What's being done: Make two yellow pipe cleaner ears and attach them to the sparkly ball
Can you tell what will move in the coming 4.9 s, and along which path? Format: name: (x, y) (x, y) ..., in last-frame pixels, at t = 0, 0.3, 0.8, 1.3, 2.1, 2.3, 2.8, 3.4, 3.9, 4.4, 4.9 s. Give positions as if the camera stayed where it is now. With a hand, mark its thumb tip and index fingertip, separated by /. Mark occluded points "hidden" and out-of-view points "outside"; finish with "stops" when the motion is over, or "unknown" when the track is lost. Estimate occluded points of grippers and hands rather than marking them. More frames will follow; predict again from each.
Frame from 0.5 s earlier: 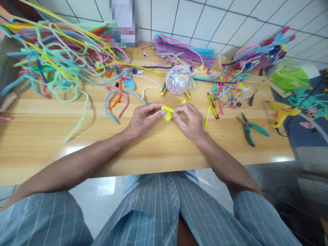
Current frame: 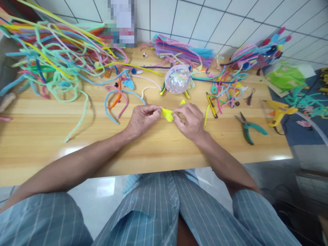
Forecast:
yellow pipe cleaner ear: (168, 115) (167, 118) (170, 118) (168, 118) (168, 119) (169, 119) (169, 119) (172, 124) (172, 125) stops
teal-handled pliers: (248, 127) (248, 127) (248, 127) (249, 124) (208, 123) (194, 123) (191, 119) (182, 120) stops
left hand: (163, 110)/(163, 116) (163, 114)/(164, 119) (172, 117)/(162, 125) (170, 116)/(160, 124) (168, 116)/(160, 124) (168, 117)/(159, 125) (168, 117)/(159, 124) (169, 122)/(165, 129) stops
right hand: (174, 113)/(172, 114) (170, 117)/(169, 120) (176, 109)/(177, 112) (237, 120)/(250, 114) unknown

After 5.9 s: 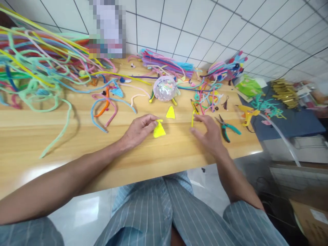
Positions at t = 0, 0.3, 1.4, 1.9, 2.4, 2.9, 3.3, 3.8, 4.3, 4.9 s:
yellow pipe cleaner ear: (159, 130) (160, 131) (160, 122) (165, 127) (163, 131) (162, 130) (162, 131) (165, 132) (167, 130) (162, 129)
left hand: (160, 123)/(159, 124) (163, 125)/(159, 127) (160, 119)/(156, 120) (155, 118)/(153, 118) (157, 131)/(160, 129) (159, 137)/(163, 130) (158, 136)/(161, 129) (169, 153)/(166, 126) (171, 150)/(168, 126) (166, 135)/(166, 120)
right hand: (192, 128)/(194, 116) (161, 123)/(159, 124) (160, 123)/(161, 123) (164, 126)/(163, 128) (166, 135)/(165, 128) (168, 129)/(167, 113) (167, 127)/(164, 114) (166, 133)/(163, 113) (167, 133)/(167, 111) (174, 120)/(169, 121)

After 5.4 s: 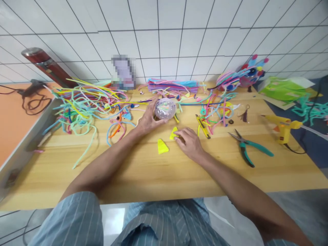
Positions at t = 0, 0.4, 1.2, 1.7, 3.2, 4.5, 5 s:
left hand: (168, 122)/(161, 97) (168, 125)/(162, 104) (166, 121)/(158, 100) (162, 113)/(159, 99) (165, 120)/(164, 98) unknown
right hand: (175, 137)/(173, 135) (177, 137)/(174, 133) (180, 133)/(178, 127) (181, 136)/(180, 131) (170, 116)/(175, 102) (172, 118)/(176, 105) (172, 118)/(176, 105)

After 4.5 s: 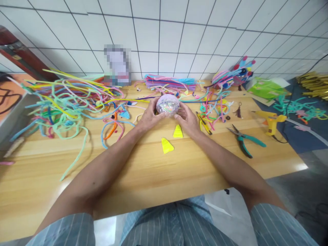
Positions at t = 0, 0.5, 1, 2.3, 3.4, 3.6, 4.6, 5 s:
yellow pipe cleaner ear: (167, 146) (167, 146) (167, 146) (167, 146) (167, 146) (167, 146) (158, 93) (159, 94)
yellow pipe cleaner ear: (178, 132) (178, 132) (177, 133) (178, 94) stops
right hand: (174, 115)/(177, 102) (174, 115)/(177, 102) (175, 129)/(181, 127) (177, 98)/(177, 99) stops

